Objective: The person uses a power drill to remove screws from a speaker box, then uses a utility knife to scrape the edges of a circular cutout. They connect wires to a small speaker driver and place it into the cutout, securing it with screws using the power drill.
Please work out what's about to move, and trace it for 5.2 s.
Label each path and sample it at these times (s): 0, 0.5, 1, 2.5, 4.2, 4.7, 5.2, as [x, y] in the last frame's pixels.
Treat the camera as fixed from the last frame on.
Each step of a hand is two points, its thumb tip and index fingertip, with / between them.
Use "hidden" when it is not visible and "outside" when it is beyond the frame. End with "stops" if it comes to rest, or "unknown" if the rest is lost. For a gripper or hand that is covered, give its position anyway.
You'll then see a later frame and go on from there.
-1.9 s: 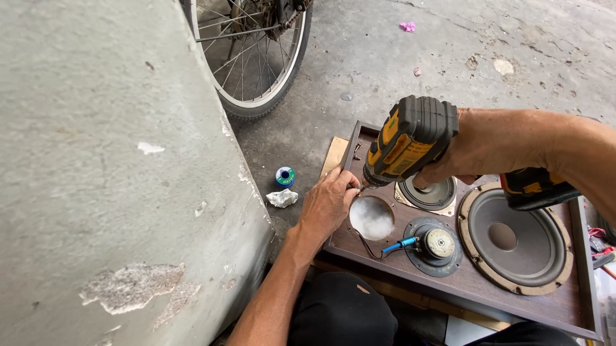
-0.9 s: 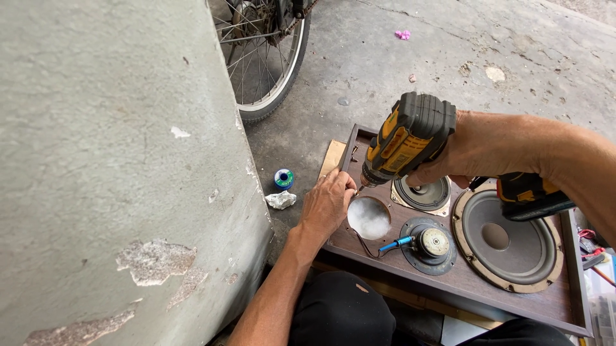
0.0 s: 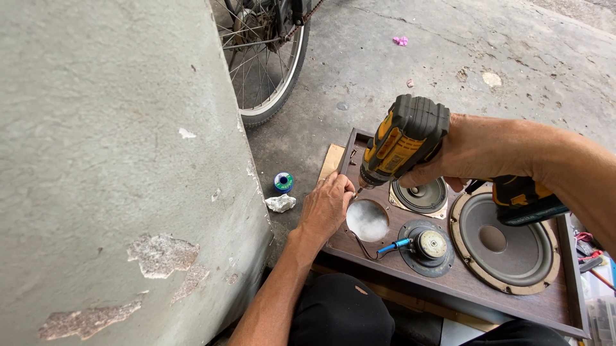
yellow and black power drill: [405, 140] [473, 136] outside outside hidden hidden hidden
green utility knife: hidden hidden hidden outside hidden [394, 214] [406, 229]
left hand: [352, 195]/[348, 194] [351, 192]/[351, 188] [415, 201]/[424, 191] [364, 192]/[358, 195] [352, 198]/[352, 191] [335, 199]/[325, 182] [340, 230]/[344, 224]
right hand: [403, 184]/[391, 174] [459, 192]/[443, 161] outside outside unknown

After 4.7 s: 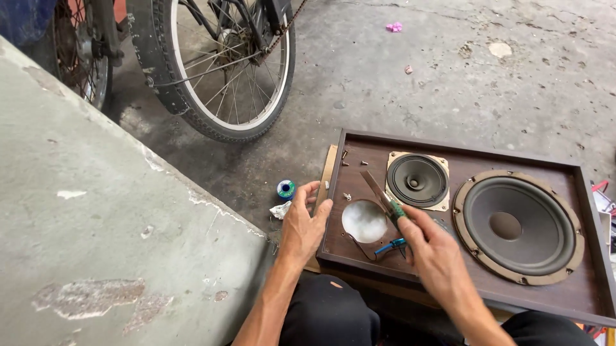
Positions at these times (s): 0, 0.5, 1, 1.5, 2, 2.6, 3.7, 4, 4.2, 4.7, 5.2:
green utility knife: [393, 209] [407, 223] [393, 228] [393, 221] [497, 214] [506, 212] [485, 224] [478, 223] [448, 231] [420, 236] [405, 239]
small round speaker driver with blue connector: [438, 231] [438, 231] [438, 231] [438, 240] [438, 249] [440, 253] [366, 154] [370, 155] [369, 155] [370, 163] [370, 163]
left hand: [328, 202]/[319, 185] [339, 231]/[342, 225] [327, 227]/[334, 224] [341, 207]/[323, 190] [436, 266]/[426, 239] [432, 268]/[434, 239] [373, 157]/[348, 146] [375, 157]/[352, 145] [373, 157]/[352, 144] [350, 191]/[343, 200] [351, 215]/[350, 215]
right hand: [404, 224]/[397, 208] [403, 236]/[404, 214] [395, 250]/[399, 225] [397, 242]/[401, 217] [491, 231]/[494, 219] [508, 231]/[512, 220] [488, 234]/[489, 223] [481, 237]/[480, 224] [458, 246]/[458, 233] [428, 257]/[434, 234] [413, 259]/[420, 237]

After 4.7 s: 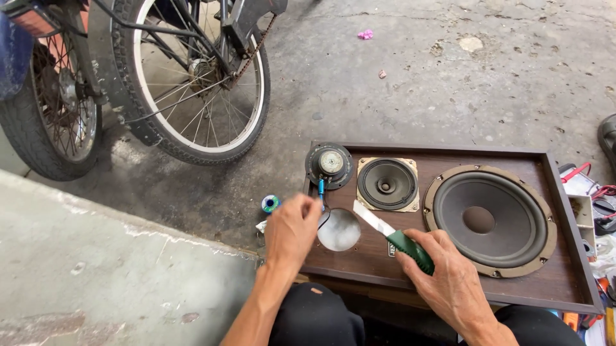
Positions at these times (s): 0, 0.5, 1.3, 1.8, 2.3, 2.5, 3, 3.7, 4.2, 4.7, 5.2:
green utility knife: [396, 237] [382, 243] [350, 236] [345, 237] [347, 235] [348, 237] [347, 234] [346, 233] [363, 236] [359, 232] [363, 229]
left hand: [320, 200]/[315, 210] [328, 224]/[329, 223] [313, 214]/[292, 198] [314, 217]/[298, 195] [316, 216]/[301, 198] [315, 218]/[302, 199] [315, 216]/[303, 199] [315, 216]/[304, 200] [313, 217]/[302, 201] [310, 217]/[298, 201] [307, 218]/[315, 199]
right hand: [400, 258]/[405, 235] [387, 262]/[393, 238] [361, 255]/[360, 231] [355, 257]/[356, 233] [356, 255]/[359, 232] [356, 256]/[359, 233] [356, 254]/[359, 232] [356, 253]/[359, 231] [369, 251]/[368, 233] [362, 240]/[360, 221] [369, 242]/[369, 218]

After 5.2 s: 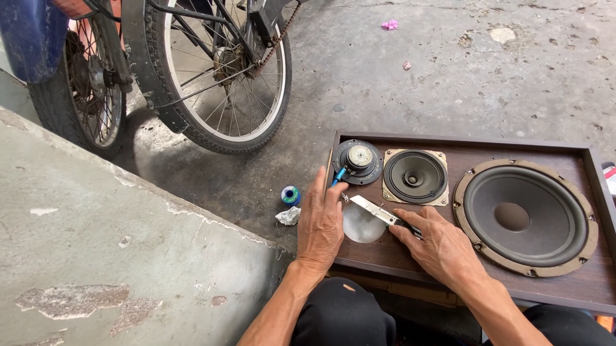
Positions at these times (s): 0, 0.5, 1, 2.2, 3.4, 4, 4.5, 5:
green utility knife: [389, 217] [386, 218] [385, 219] [385, 219] [386, 222] [387, 222] [390, 227] [369, 224]
left hand: [333, 204]/[342, 185] [342, 203]/[343, 198] [342, 198]/[340, 199] [347, 202]/[343, 201] [346, 202]/[341, 201] [344, 201]/[341, 201] [341, 196]/[336, 194] [339, 207]/[331, 192]
right hand: [395, 231]/[396, 206] [391, 233]/[393, 209] [389, 234]/[392, 212] [388, 235]/[391, 214] [386, 235]/[389, 214] [388, 235]/[393, 215] [393, 238]/[391, 217] [378, 241]/[373, 221]

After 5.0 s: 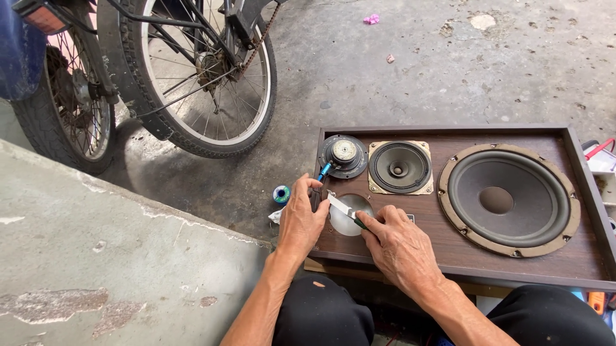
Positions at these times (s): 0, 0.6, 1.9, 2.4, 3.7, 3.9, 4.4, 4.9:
left hand: [326, 202]/[317, 189] [336, 204]/[318, 189] [338, 205]/[320, 188] [339, 204]/[320, 189] [344, 205]/[321, 192] [345, 205]/[322, 191] [339, 202]/[321, 191] [328, 202]/[315, 188]
right hand: [366, 233]/[360, 214] [368, 236]/[363, 216] [370, 234]/[365, 214] [370, 232]/[366, 214] [367, 231]/[365, 219] [369, 232]/[366, 219] [368, 229]/[366, 213] [372, 225]/[373, 205]

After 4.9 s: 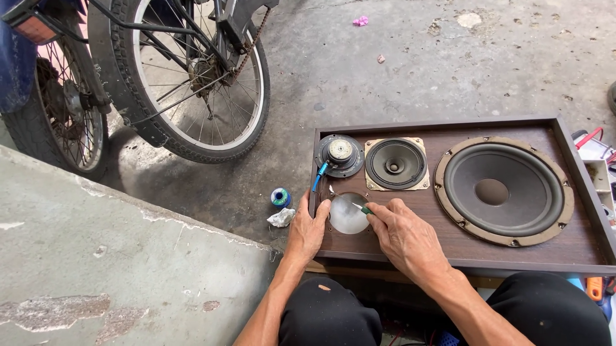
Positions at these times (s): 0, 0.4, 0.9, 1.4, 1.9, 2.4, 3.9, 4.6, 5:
green utility knife: [365, 210] [361, 213] [356, 215] [355, 213] [354, 211] [355, 212] [375, 198] [371, 200] [373, 205]
left hand: [326, 200]/[312, 188] [326, 195]/[318, 194] [327, 201]/[323, 188] [332, 203]/[321, 189] [332, 203]/[323, 189] [332, 202]/[322, 189] [333, 199]/[334, 185] [328, 195]/[323, 193] [325, 186]/[322, 185]
right hand: [370, 221]/[370, 202] [367, 224]/[366, 207] [365, 229]/[363, 212] [366, 227]/[364, 211] [366, 227]/[363, 212] [366, 226]/[363, 210] [382, 204]/[379, 204] [382, 205]/[380, 206] [380, 209]/[378, 206]

